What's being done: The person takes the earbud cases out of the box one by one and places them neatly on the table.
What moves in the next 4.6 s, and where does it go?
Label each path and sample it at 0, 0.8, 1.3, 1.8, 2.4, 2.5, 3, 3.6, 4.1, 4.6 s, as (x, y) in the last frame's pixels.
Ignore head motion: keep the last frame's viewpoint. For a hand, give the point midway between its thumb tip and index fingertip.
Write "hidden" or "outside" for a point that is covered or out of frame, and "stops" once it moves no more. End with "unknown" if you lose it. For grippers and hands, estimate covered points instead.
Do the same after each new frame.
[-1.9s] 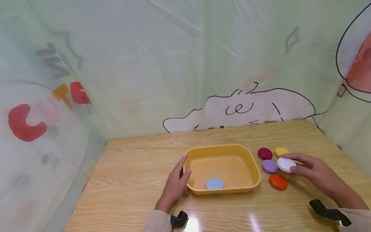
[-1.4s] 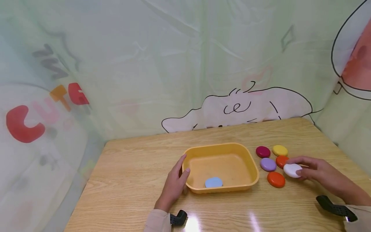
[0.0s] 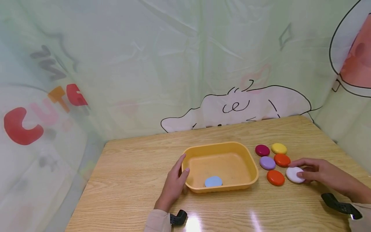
right hand: (299, 169) (303, 164) (301, 163) (303, 155) (285, 148) (282, 146) (261, 143) (239, 147) (227, 160) (222, 170)

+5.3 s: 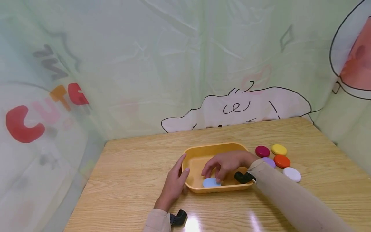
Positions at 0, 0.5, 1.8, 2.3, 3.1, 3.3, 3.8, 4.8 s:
light blue earbud case: (212, 183) (212, 183) (214, 182) (216, 182) (220, 161) (223, 155) (229, 150) (251, 157)
right hand: (218, 178) (218, 179) (219, 179) (219, 180) (222, 157) (225, 151) (233, 146) (258, 152)

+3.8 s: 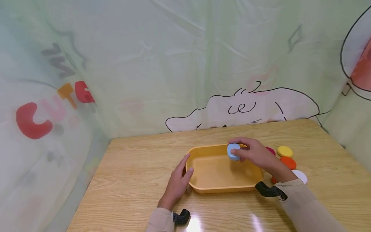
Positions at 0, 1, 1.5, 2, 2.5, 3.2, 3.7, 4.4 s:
light blue earbud case: (234, 151) (257, 159) (272, 167) (286, 180) (291, 188) (295, 187) (297, 188) (297, 191)
right hand: (238, 147) (263, 154) (276, 161) (287, 174) (293, 181) (296, 179) (301, 182) (305, 185)

